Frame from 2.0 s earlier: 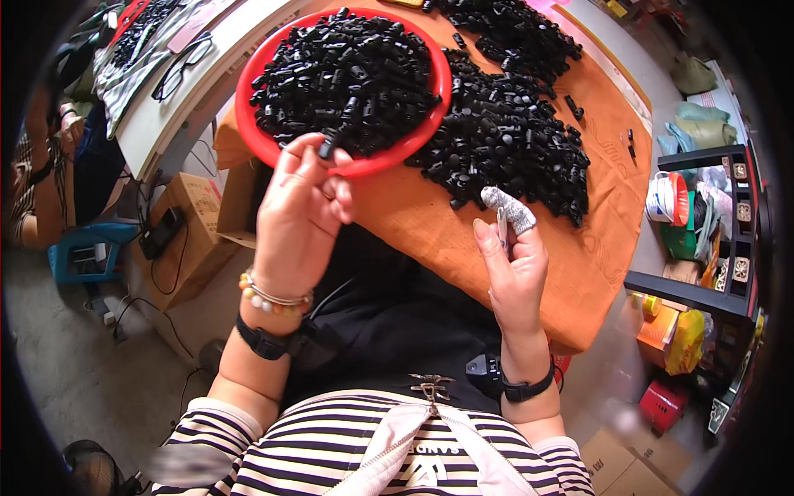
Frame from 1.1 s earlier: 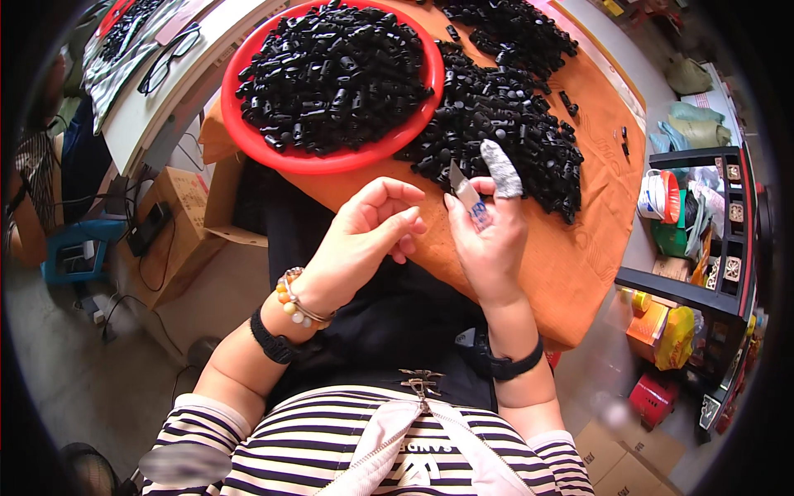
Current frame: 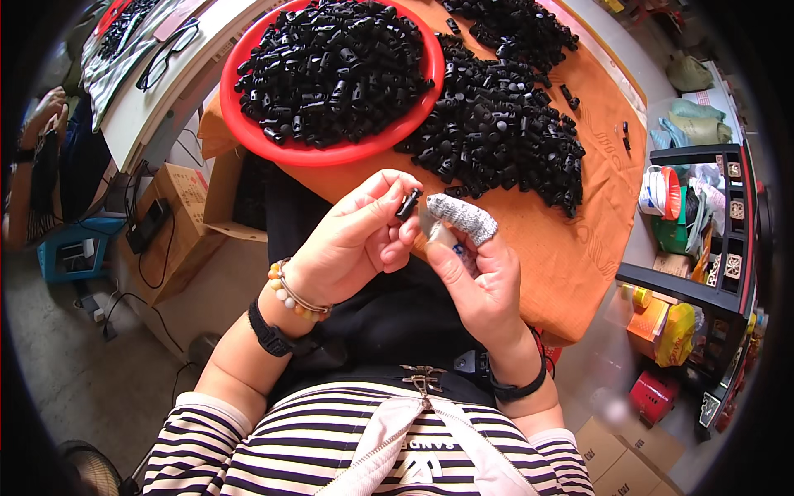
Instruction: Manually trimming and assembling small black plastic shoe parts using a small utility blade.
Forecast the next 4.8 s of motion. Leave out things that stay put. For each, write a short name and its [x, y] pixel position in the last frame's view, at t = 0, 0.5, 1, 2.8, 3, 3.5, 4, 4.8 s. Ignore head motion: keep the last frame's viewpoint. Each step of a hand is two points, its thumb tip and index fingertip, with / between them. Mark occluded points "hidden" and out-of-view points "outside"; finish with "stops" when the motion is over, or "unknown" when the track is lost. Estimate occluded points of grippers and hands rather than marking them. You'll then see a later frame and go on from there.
small utility blade with wrapped handle: [443, 236] [436, 235] [433, 238] [470, 224] [463, 221] [475, 215] [468, 221] [492, 207]
small black plastic part: [408, 205] [414, 204] [415, 203] [419, 219] [430, 234] [427, 228] [331, 152] hidden
left hand: [393, 185]/[419, 186] [399, 188]/[415, 189] [398, 190]/[416, 187] [407, 199]/[425, 205] [417, 210]/[432, 211] [416, 207]/[431, 214] [314, 154]/[331, 139] [395, 194]/[405, 188]
right hand: [433, 249]/[439, 206] [428, 250]/[434, 203] [426, 251]/[433, 207] [454, 237]/[466, 181] [441, 231]/[457, 174] [455, 218]/[462, 175] [447, 230]/[454, 191] [472, 209]/[499, 169]

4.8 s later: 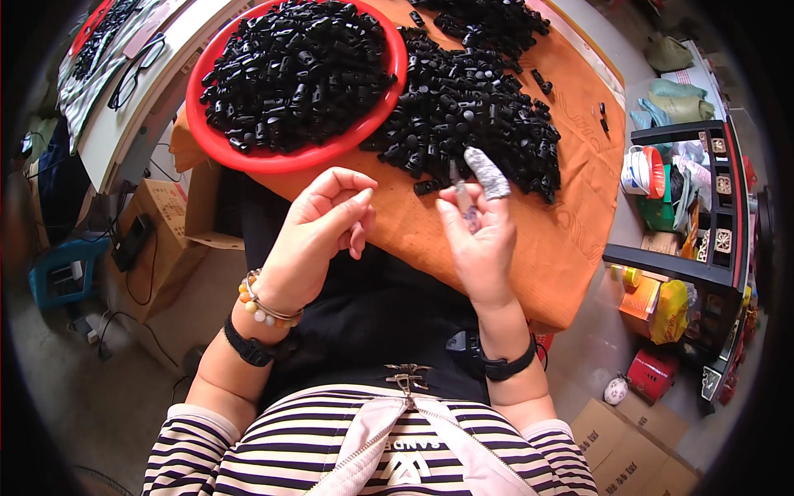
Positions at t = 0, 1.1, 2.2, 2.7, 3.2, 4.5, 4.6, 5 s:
small utility blade with wrapped handle: [464, 198] [436, 242] [409, 238] [408, 239] [409, 239] [411, 244] stops
small black plastic part: [426, 187] [407, 220] [389, 204] [390, 203] [391, 203] [392, 214] stops
left hand: [361, 194]/[371, 187] [391, 203]/[421, 225] [370, 190]/[401, 188] [366, 197]/[398, 187] [371, 198]/[398, 186] [374, 203]/[402, 201] stops
right hand: [443, 202]/[469, 159] [411, 240]/[442, 183] [398, 253]/[404, 208] [399, 253]/[404, 210] [401, 253]/[404, 212] [400, 264]/[404, 219] stops

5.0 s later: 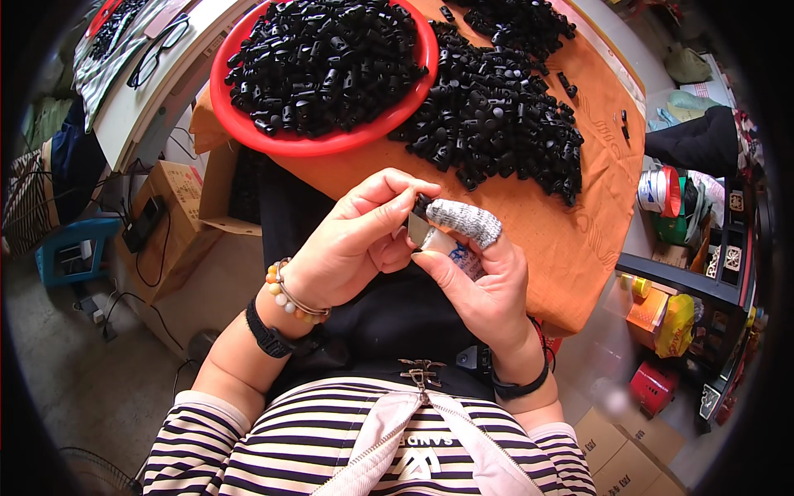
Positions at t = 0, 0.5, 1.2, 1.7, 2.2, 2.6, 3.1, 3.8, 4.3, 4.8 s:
small utility blade with wrapped handle: [434, 239] [451, 231] [475, 206] [433, 231] [435, 229] [435, 227] [450, 223] [468, 181] [461, 164] [460, 207]
small black plastic part: [421, 206] [413, 207] [427, 215] [414, 197] [417, 199] [418, 195] [386, 177] hidden hidden hidden
left hand: [403, 193]/[428, 188] [403, 188]/[429, 181] [412, 195]/[427, 200] [400, 184]/[415, 188] [400, 183]/[415, 185] [400, 183]/[415, 182] [364, 164]/[383, 156] [357, 161]/[378, 146] [396, 183]/[409, 178] [408, 182]/[429, 173]
right hand: [426, 257]/[436, 213] [444, 243]/[449, 198] [448, 207]/[465, 154] [425, 245]/[437, 200] [428, 242]/[435, 205] [428, 240]/[435, 201] [440, 236]/[447, 198] [450, 182]/[479, 137] [458, 167]/[475, 120] [439, 208]/[476, 152]

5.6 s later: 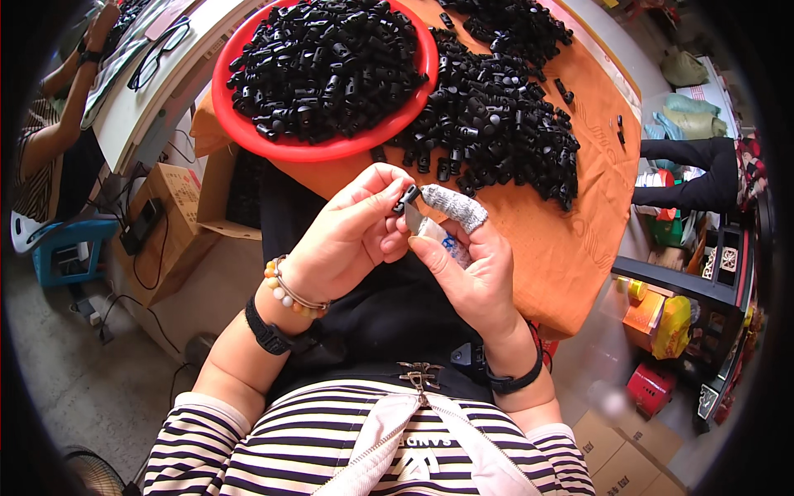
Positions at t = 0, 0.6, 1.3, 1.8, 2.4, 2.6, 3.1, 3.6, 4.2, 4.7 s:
small utility blade with wrapped handle: [431, 231] [428, 234] [429, 237] [430, 236] [433, 233] [429, 236] [431, 236] [431, 237] [447, 217] [462, 207]
small black plastic part: [406, 200] [407, 206] [408, 207] [408, 205] [403, 205] [405, 205] [408, 207] [409, 206] [407, 211] [421, 224]
left hand: [394, 184]/[408, 182] [391, 190]/[403, 192] [395, 191]/[401, 191] [395, 192]/[397, 192] [392, 187]/[400, 191] [391, 188]/[400, 187] [396, 192]/[404, 195] [395, 192]/[399, 191] [395, 195]/[404, 200] [412, 209]/[422, 211]
right hand: [419, 241]/[429, 196] [419, 245]/[428, 201] [418, 249]/[429, 201] [418, 246]/[429, 203] [420, 242]/[428, 200] [417, 246]/[428, 200] [420, 247]/[431, 202] [419, 246]/[430, 202] [439, 233]/[447, 187] [445, 213]/[463, 166]

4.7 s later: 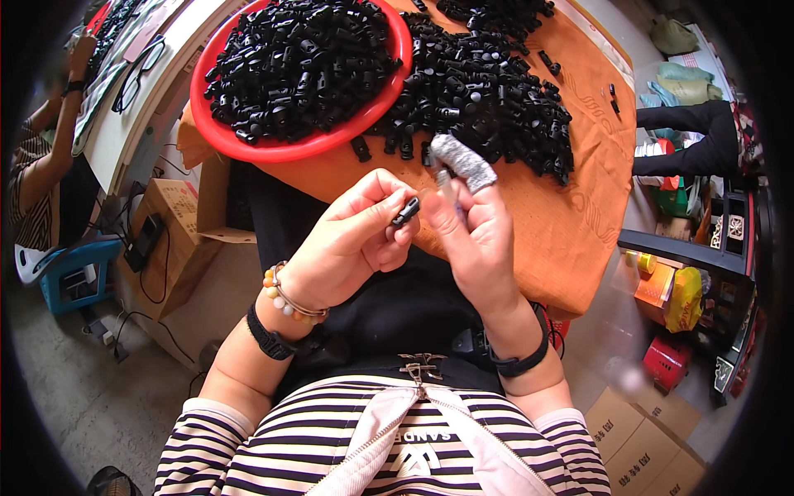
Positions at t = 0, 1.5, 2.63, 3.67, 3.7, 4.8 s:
small utility blade with wrapped handle: [448, 190] [449, 197] [439, 195] [446, 206] [446, 206] [411, 224]
small black plastic part: [360, 149] [360, 149] [393, 184] [391, 180] [390, 179] [379, 199]
left hand: [394, 197]/[405, 199] [375, 197]/[361, 149] [381, 201]/[392, 179] [392, 184]/[389, 186] [393, 184]/[388, 187] [373, 181]/[393, 205]
right hand: [428, 197]/[445, 148] [427, 200]/[437, 162] [422, 196]/[428, 154] [423, 204]/[427, 160] [423, 206]/[427, 162] [402, 235]/[407, 189]

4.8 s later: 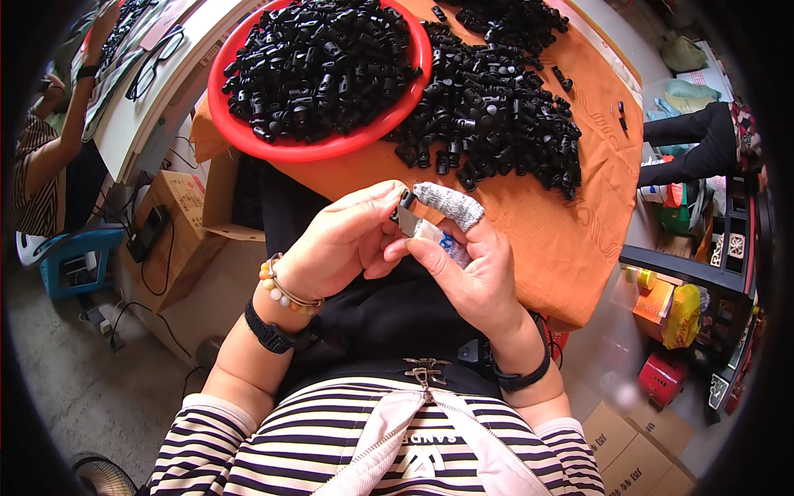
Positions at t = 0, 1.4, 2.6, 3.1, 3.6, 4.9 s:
small utility blade with wrapped handle: [426, 231] [433, 232] [460, 197] [434, 219] [423, 231] [425, 233]
small black plastic part: [402, 205] [405, 214] [414, 222] [400, 208] stops
left hand: [391, 187]/[409, 211] [394, 195]/[410, 218] [402, 204]/[420, 231] [387, 192]/[411, 217] [387, 191]/[420, 207] [390, 188]/[414, 208]
right hand: [417, 241]/[423, 196] [421, 248]/[426, 204] [433, 206]/[447, 159] [432, 229]/[438, 180] [417, 245]/[418, 200] [416, 246]/[424, 196]

